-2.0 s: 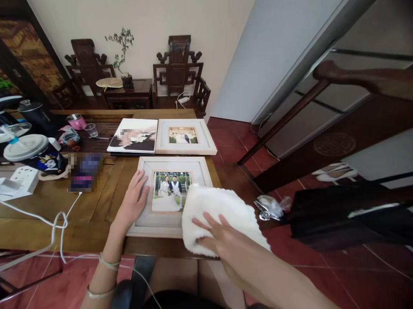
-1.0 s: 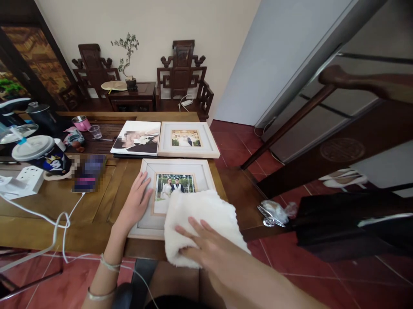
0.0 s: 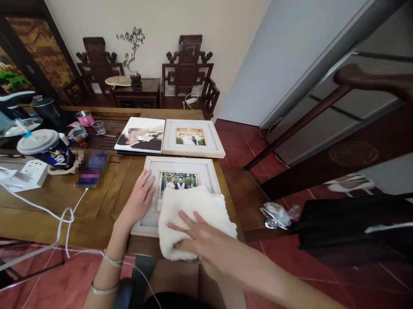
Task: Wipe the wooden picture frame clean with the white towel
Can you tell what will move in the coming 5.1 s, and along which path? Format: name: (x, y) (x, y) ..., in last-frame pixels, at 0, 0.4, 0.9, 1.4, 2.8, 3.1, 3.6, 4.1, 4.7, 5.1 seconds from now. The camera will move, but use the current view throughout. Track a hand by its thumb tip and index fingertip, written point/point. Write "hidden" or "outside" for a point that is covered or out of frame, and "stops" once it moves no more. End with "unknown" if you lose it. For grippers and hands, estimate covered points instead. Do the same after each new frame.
white towel: (194, 221) (185, 166) (188, 210) (172, 167) (223, 217) (182, 214) (227, 205) (179, 153) (221, 165) (239, 224)
left hand: (155, 188)/(159, 177) (154, 187)/(158, 176) (154, 187)/(157, 175) (149, 185)/(147, 166) (157, 189)/(157, 176) (152, 189)/(157, 177) (155, 190)/(159, 179) stops
right hand: (209, 249)/(172, 247) (184, 186)/(164, 176) (216, 235)/(170, 229) (170, 186)/(153, 182) (231, 244)/(201, 249) (178, 244)/(162, 244) (251, 234)/(220, 237) (183, 172)/(163, 169) (226, 180)/(204, 179) (254, 258)/(212, 248)

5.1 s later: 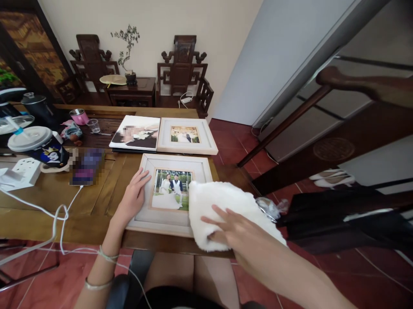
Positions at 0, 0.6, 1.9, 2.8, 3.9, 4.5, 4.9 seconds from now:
white towel: (229, 215) (213, 170) (210, 217) (202, 219) (181, 217) (167, 174) (191, 210)
left hand: (144, 185)/(154, 177) (143, 185)/(154, 178) (143, 185)/(153, 174) (144, 186)/(153, 174) (145, 185)/(153, 174) (141, 185)/(141, 164) (149, 185)/(151, 174)
right hand: (242, 245)/(204, 239) (214, 190)/(193, 182) (202, 245)/(180, 233) (202, 254)/(173, 240) (196, 245)/(157, 240) (158, 196)/(141, 188) (198, 236)/(169, 238)

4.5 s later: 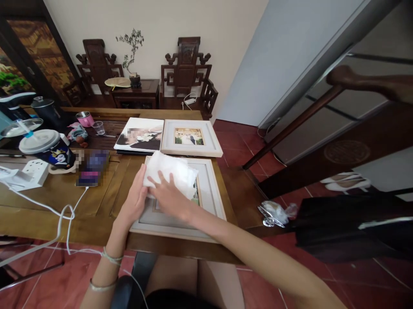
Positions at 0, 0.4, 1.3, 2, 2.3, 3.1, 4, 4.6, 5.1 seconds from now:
white towel: (171, 176) (195, 214) (239, 216) (174, 159) (197, 159) (231, 219) (220, 223) (204, 169) (205, 211)
left hand: (145, 188)/(145, 166) (152, 187)/(155, 176) stops
right hand: (162, 198)/(145, 190) (202, 241)/(173, 241) (238, 246)/(213, 247) (172, 171)/(157, 168) (196, 171)/(180, 171) (239, 252)/(203, 243) (222, 250)/(193, 240) (210, 187)/(187, 179) (218, 242)/(182, 224)

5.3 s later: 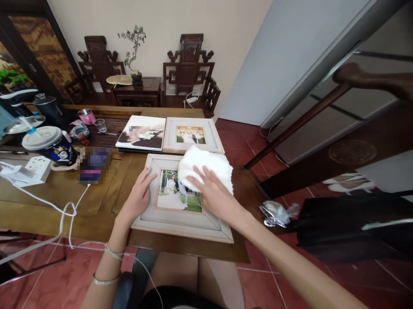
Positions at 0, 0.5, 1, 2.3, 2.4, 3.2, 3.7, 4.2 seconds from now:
white towel: (205, 172) (209, 206) (199, 169) (176, 173) (175, 184) (201, 167) (219, 213) (212, 201)
wooden frame with green garden wedding photo: (179, 191) (177, 190) (179, 191) (180, 192) (180, 192) (180, 192) (177, 190) (172, 195)
left hand: (148, 185)/(158, 175) (150, 185)/(158, 175) (151, 185)/(159, 174) (147, 184)/(149, 165) (148, 184)/(151, 166) (154, 186)/(157, 176) (149, 185)/(151, 171) (149, 198)/(148, 193)
right hand: (211, 195)/(186, 179) (212, 234)/(182, 221) (196, 190)/(175, 178) (159, 193)/(148, 184) (162, 209)/(149, 200) (200, 189)/(179, 177) (245, 245)/(204, 238) (230, 235)/(201, 226)

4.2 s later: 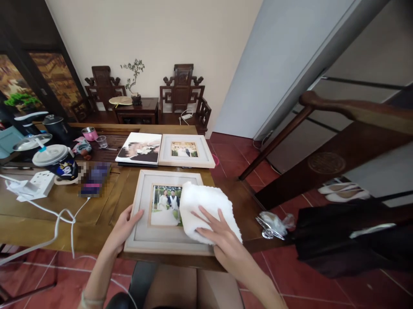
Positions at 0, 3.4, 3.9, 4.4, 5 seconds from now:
white towel: (208, 213) (221, 234) (221, 234) (221, 234) (214, 233)
wooden frame with green garden wedding photo: (167, 206) (193, 154) (184, 149) stops
wooden frame with golden arch wedding photo: (184, 149) hidden hidden (152, 204) (149, 204)
right hand: (221, 243)/(193, 235) (223, 169)/(226, 164) (208, 155)/(205, 156) (208, 155)/(210, 152) (232, 229)/(237, 236)

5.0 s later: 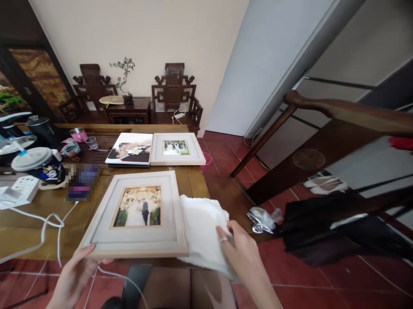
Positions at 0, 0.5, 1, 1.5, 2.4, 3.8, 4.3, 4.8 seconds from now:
white towel: (205, 232) (211, 235) (239, 241) (250, 187) (193, 194) (199, 185) (197, 193) (203, 214)
wooden frame with golden arch wedding photo: (138, 207) (138, 206) (141, 208) (159, 208) (162, 209) (162, 207) (163, 205) (162, 204)
left hand: (99, 247)/(99, 244) (100, 245)/(102, 243) (103, 245)/(106, 244) (130, 243)/(130, 231) (129, 213)/(144, 203) (131, 209)/(143, 193) (132, 204)/(146, 193) (141, 202)/(143, 188)
right hand: (221, 227)/(226, 234) (189, 266)/(184, 258) (240, 242)/(244, 253) (247, 203)/(262, 204) (208, 219)/(181, 210) (204, 200)/(184, 199) (209, 218)/(182, 205) (205, 236)/(183, 229)

